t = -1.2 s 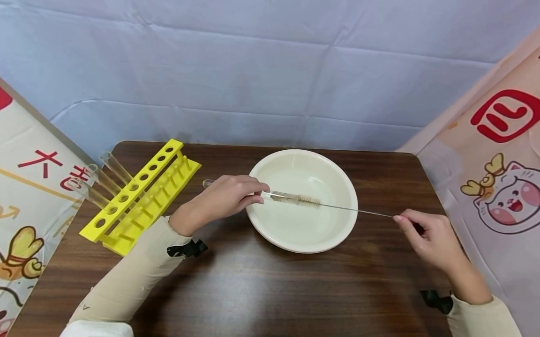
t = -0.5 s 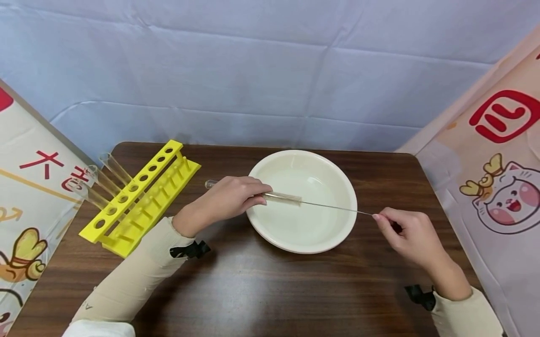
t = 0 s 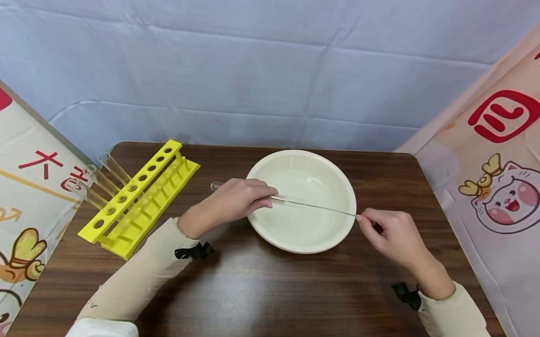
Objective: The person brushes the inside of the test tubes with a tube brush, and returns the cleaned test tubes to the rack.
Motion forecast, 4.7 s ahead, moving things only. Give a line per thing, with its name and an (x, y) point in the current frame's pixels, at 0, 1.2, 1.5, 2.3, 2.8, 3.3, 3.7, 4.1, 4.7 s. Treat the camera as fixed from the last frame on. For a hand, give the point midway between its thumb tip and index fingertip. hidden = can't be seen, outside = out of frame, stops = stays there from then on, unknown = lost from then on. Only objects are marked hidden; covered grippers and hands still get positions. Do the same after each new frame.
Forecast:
clear glass test tube: (258, 195) (268, 201) (271, 203) (263, 198) (255, 196) (251, 194) (247, 193) (243, 193) (242, 192)
wire-handled tube brush: (304, 204) (290, 206) (293, 208) (304, 207) (316, 209) (325, 210) (330, 208) (330, 209) (337, 214)
left hand: (281, 199) (289, 207) (293, 210) (285, 204) (277, 200) (273, 199) (269, 196) (264, 196) (262, 197)
right hand: (368, 225) (348, 224) (356, 221) (367, 225) (376, 229) (389, 227) (396, 227) (394, 231) (400, 235)

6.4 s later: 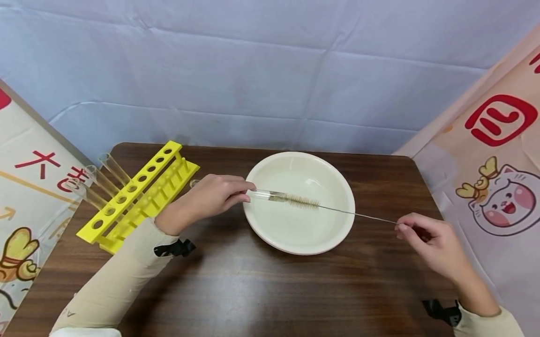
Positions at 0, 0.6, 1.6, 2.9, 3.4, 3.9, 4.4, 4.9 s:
clear glass test tube: (238, 190) (236, 190) (240, 190) (250, 190) (258, 192) stops
wire-handled tube brush: (343, 211) (342, 209) (339, 209) (296, 198) (281, 197) stops
left hand: (259, 194) (258, 194) (261, 194) (274, 195) (282, 199) (281, 202) stops
right hand: (404, 228) (408, 223) (401, 222) (358, 211) (340, 216) (332, 219) (339, 216) (339, 225)

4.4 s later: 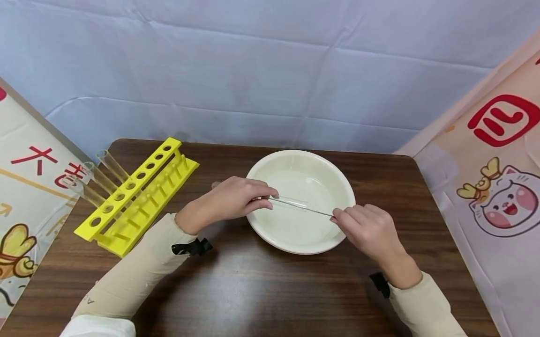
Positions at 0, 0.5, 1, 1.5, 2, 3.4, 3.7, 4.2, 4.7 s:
clear glass test tube: (259, 196) (257, 195) (258, 195) (262, 194) (256, 191) (241, 189) (239, 189) stops
wire-handled tube brush: (280, 201) (280, 200) (280, 200) (286, 199) (300, 202) (336, 207) (341, 207) (344, 205) (349, 204)
left hand: (281, 203) (280, 203) (281, 203) (282, 201) (277, 199) (263, 194) (261, 193) (259, 193) (257, 191)
right hand: (340, 216) (340, 225) (339, 220) (346, 215) (366, 215) (402, 223) (408, 226) stops

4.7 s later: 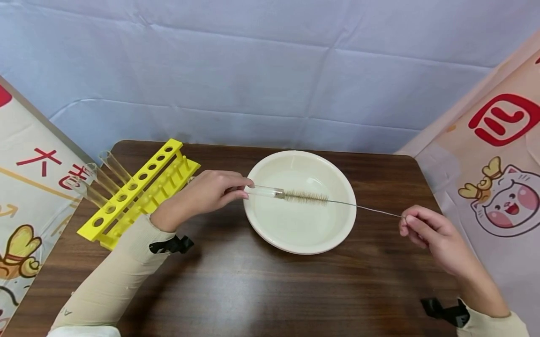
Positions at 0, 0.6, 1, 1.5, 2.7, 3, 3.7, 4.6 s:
clear glass test tube: (236, 187) (235, 187) (230, 184) (224, 177) (73, 183) (45, 189) (49, 194) (81, 213)
wire-handled tube brush: (349, 204) (354, 206) (358, 208) (349, 215) (337, 218) stops
left hand: (257, 191) (257, 191) (253, 187) (245, 177) (93, 176) (57, 177) (59, 185) (91, 205)
right hand: (410, 223) (416, 215) (418, 215) (399, 217) (386, 223) stops

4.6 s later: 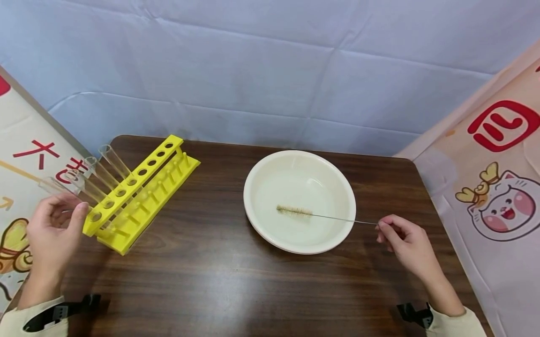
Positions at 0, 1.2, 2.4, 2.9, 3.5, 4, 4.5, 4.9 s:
wire-handled tube brush: (337, 218) (334, 218) (332, 217) (331, 220) (328, 219) (332, 214) (341, 208) (345, 204)
clear glass test tube: (94, 192) (94, 192) (73, 183) (78, 179) (88, 170) (193, 169) (205, 180) (213, 183)
left hand: (90, 201) (95, 195) (74, 175) unknown
right hand: (384, 226) (381, 226) (379, 225) (378, 236) (372, 236) (381, 228) (392, 220) (399, 217)

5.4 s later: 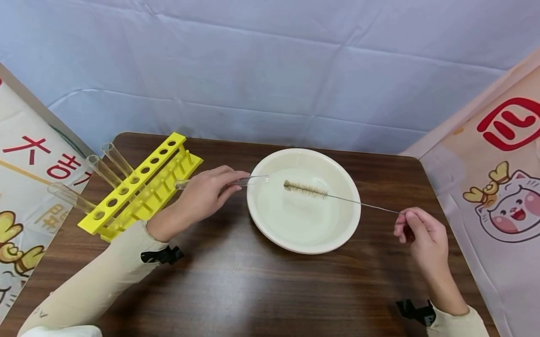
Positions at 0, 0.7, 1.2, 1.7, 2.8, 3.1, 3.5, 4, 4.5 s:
wire-handled tube brush: (352, 201) (353, 201) (351, 202) (347, 205) (322, 204) (311, 204) (298, 202) (290, 203) (294, 205)
clear glass test tube: (223, 183) (233, 185) (235, 186) (241, 189) (255, 191) (262, 194) (268, 195) (272, 198) (277, 198)
left hand: (252, 182) (261, 186) (263, 188) (270, 192) (283, 195) (291, 198) (297, 201) (300, 204) (303, 205)
right hand: (409, 216) (414, 216) (409, 216) (405, 216) (384, 213) (371, 214) (357, 215) (346, 219) (355, 222)

